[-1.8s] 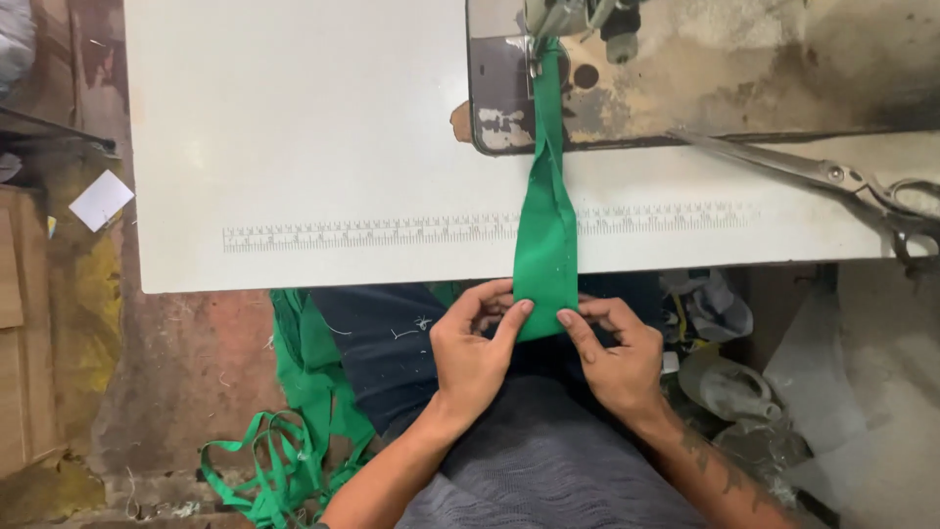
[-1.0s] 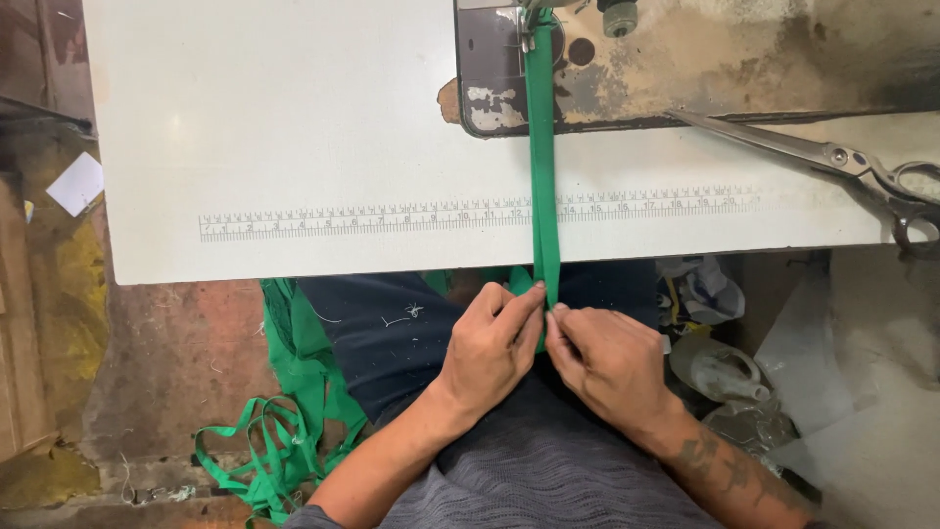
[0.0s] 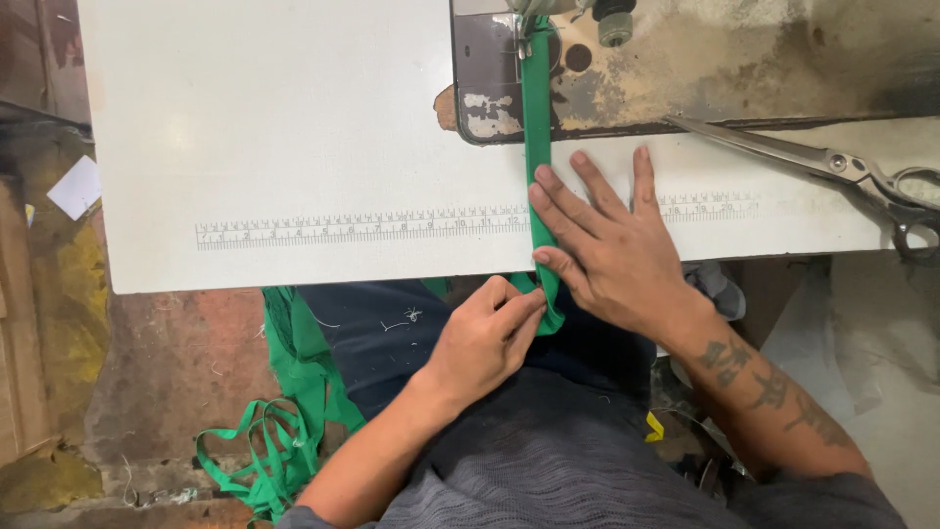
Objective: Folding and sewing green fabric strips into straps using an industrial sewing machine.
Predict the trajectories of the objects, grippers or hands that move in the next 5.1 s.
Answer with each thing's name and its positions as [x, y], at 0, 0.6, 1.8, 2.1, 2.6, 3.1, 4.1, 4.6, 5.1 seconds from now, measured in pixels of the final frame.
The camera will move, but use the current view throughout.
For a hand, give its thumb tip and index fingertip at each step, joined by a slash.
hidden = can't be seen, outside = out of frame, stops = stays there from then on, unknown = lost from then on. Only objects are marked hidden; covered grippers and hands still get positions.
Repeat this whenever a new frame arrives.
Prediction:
green fabric strip: [539, 176] [538, 157] [530, 173] [527, 188] [541, 209] [543, 214] [540, 203] [537, 164] [533, 146]
left hand: [538, 308]/[545, 294] [519, 280]/[540, 230] [462, 279]/[457, 281] [500, 309]/[498, 304] [525, 323]/[531, 312] [501, 277]/[519, 256] [512, 311]/[537, 259] [510, 306]/[532, 257] [505, 306]/[532, 255]
right hand: [535, 256]/[526, 190] [540, 253]/[534, 194] [567, 295]/[567, 276] [540, 312]/[541, 299] [556, 328]/[572, 322] [567, 323]/[581, 316] [538, 341]/[549, 337] [538, 201]/[537, 115] [539, 238]/[523, 179]

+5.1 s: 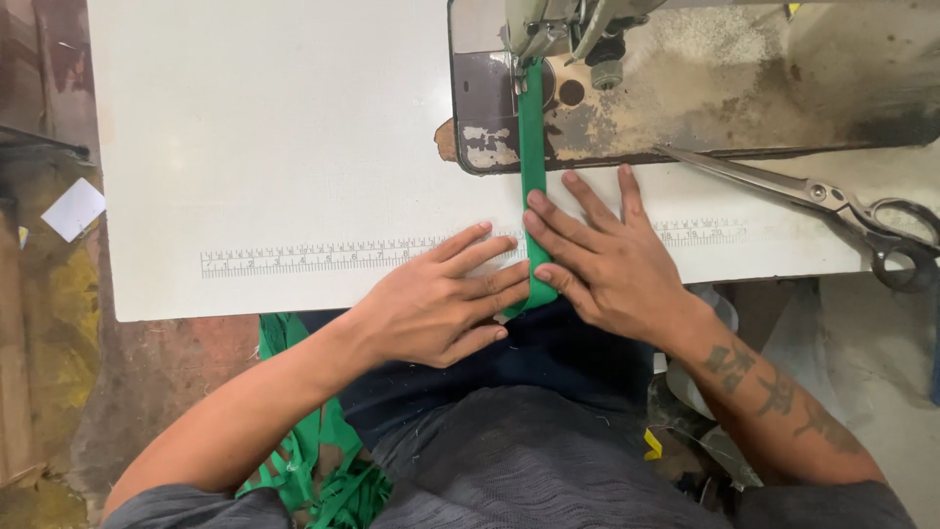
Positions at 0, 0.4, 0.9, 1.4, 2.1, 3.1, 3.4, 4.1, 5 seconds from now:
green fabric strip: [533, 184] [535, 180] [536, 178] [528, 189] [535, 250] [539, 237] [538, 231] [542, 230] [548, 230]
left hand: [507, 336]/[533, 286] [513, 305]/[537, 259] [505, 219]/[533, 180] [529, 237]/[539, 194] [521, 392]/[527, 391] [530, 352]/[537, 329] [530, 352]/[535, 344] [527, 349]/[494, 293] [537, 353]/[552, 339]
right hand: [539, 270]/[524, 215] [536, 275]/[530, 219] [537, 207]/[523, 144] [547, 209]/[545, 159] [556, 370]/[569, 359] [547, 389]/[560, 392] [546, 372]/[557, 349] [556, 347]/[565, 341] [559, 354]/[566, 337]

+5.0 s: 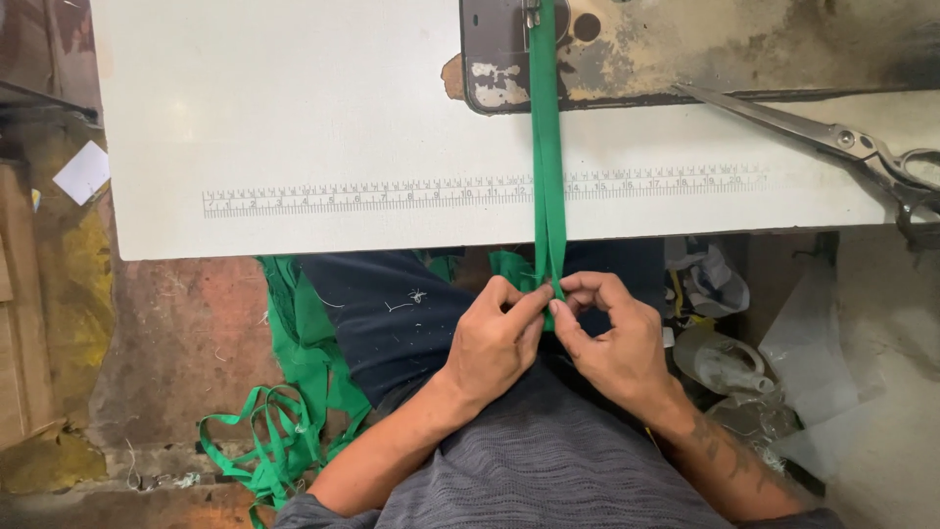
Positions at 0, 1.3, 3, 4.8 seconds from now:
green fabric strip: [548, 176] [544, 186] [540, 173] [522, 108]
left hand: [535, 304]/[550, 290] [528, 302]/[545, 290] [532, 298]/[537, 295] outside
right hand: [556, 305]/[564, 288] [556, 309]/[565, 287] [527, 214]/[521, 126] [574, 125]/[570, 77]

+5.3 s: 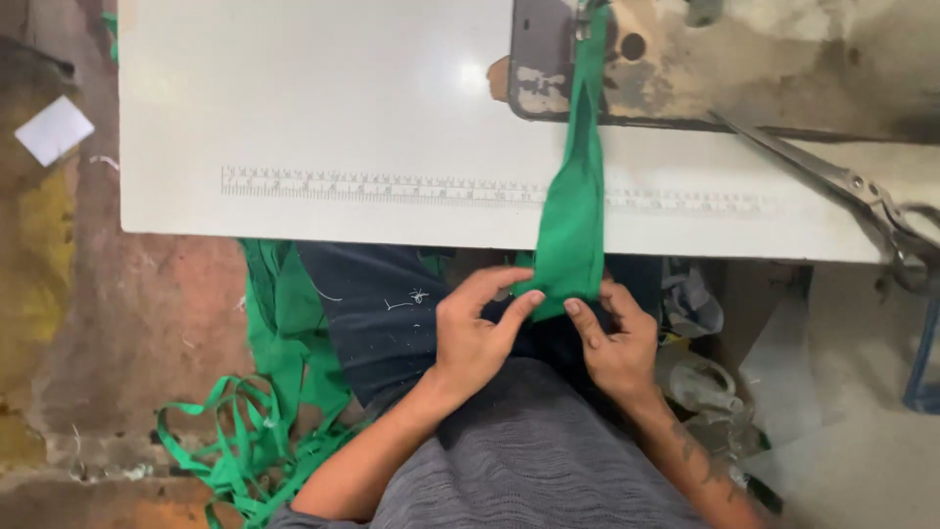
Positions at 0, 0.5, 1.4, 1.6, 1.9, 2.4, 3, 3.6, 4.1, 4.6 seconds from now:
green fabric strip: [576, 184] [568, 198] [573, 193] [575, 183] [574, 183] [576, 178] [580, 161] [584, 150] [583, 143] [581, 141]
left hand: [539, 293]/[531, 271] [548, 293]/[527, 263] [564, 302]/[575, 284] [561, 300]/[573, 292] [557, 295]/[552, 304] [559, 293]/[557, 303] [561, 247]/[577, 213] [565, 249]/[591, 209] [562, 256]/[586, 212] [571, 215]/[583, 162]
right hand: [568, 302]/[573, 289] [572, 307]/[590, 303] [578, 330]/[584, 333] [565, 340]/[565, 337] [611, 191]/[632, 132] [573, 200]/[576, 123] [574, 245]/[589, 179] [582, 242]/[591, 173] [574, 242]/[583, 181] [570, 204]/[582, 133]

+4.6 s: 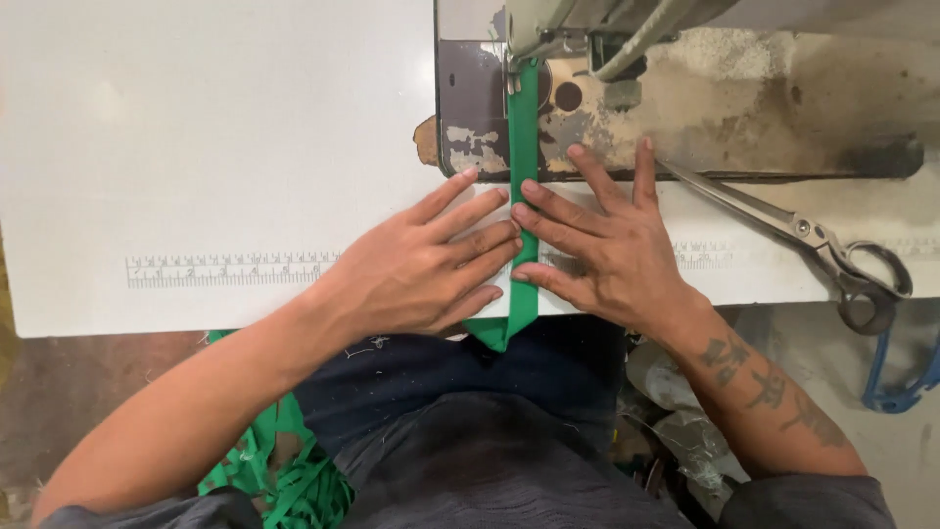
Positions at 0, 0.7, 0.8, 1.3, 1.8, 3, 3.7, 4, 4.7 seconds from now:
green fabric strip: [523, 198] [530, 212] [525, 214] [525, 246] [514, 269] [520, 257] [523, 251] [521, 227] [523, 191]
left hand: [509, 296]/[519, 237] [507, 221]/[520, 170] [499, 243]/[530, 192] [492, 358]/[476, 328] [493, 380]/[482, 358] [506, 370]/[489, 401] [503, 326]/[522, 294] [500, 320]/[519, 278] [497, 203]/[512, 170]
right hand: [514, 270]/[516, 207] [529, 197]/[519, 132] [560, 232]/[567, 178] [518, 372]/[537, 365] [526, 406]/[543, 401] [520, 232]/[514, 154] [523, 306]/[520, 253] [518, 305]/[516, 248] [523, 202]/[517, 142]

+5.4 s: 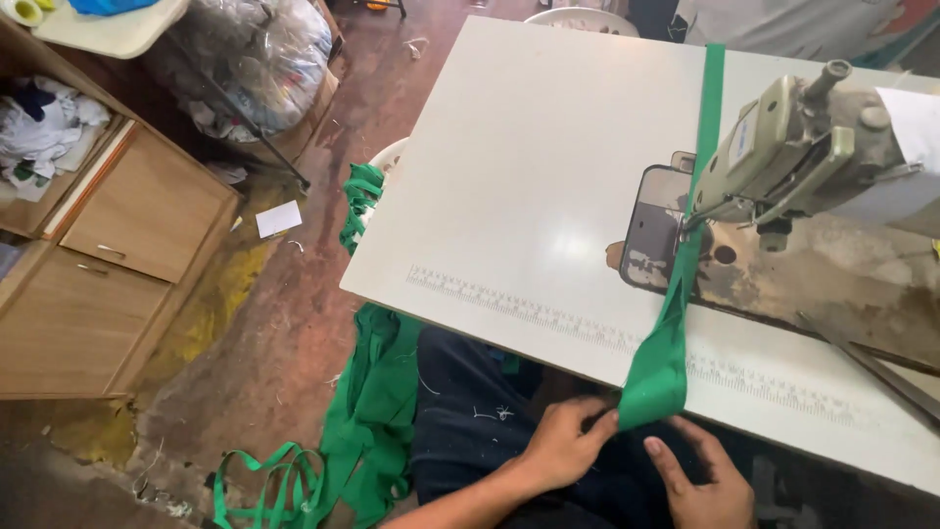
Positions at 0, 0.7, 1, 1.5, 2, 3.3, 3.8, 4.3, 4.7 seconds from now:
green fabric strip: [670, 316] [672, 351] [668, 351] [671, 356] [672, 337] [678, 311] [678, 304] [681, 289] [677, 325]
left hand: [617, 415]/[622, 411] [641, 432]/[633, 425] [626, 425]/[623, 400] [629, 434]/[645, 424] [636, 437]/[641, 434] [642, 384]/[667, 352] [652, 330]/[672, 298] [658, 315]/[680, 270] [620, 409]/[616, 395]
right hand: [652, 438]/[672, 421] [679, 448]/[681, 446] [663, 451]/[684, 453] [658, 450]/[678, 457] [640, 459]/[642, 446] [656, 379]/[671, 331] [666, 325]/[680, 278] [700, 300]/[709, 255] [664, 447]/[695, 409]

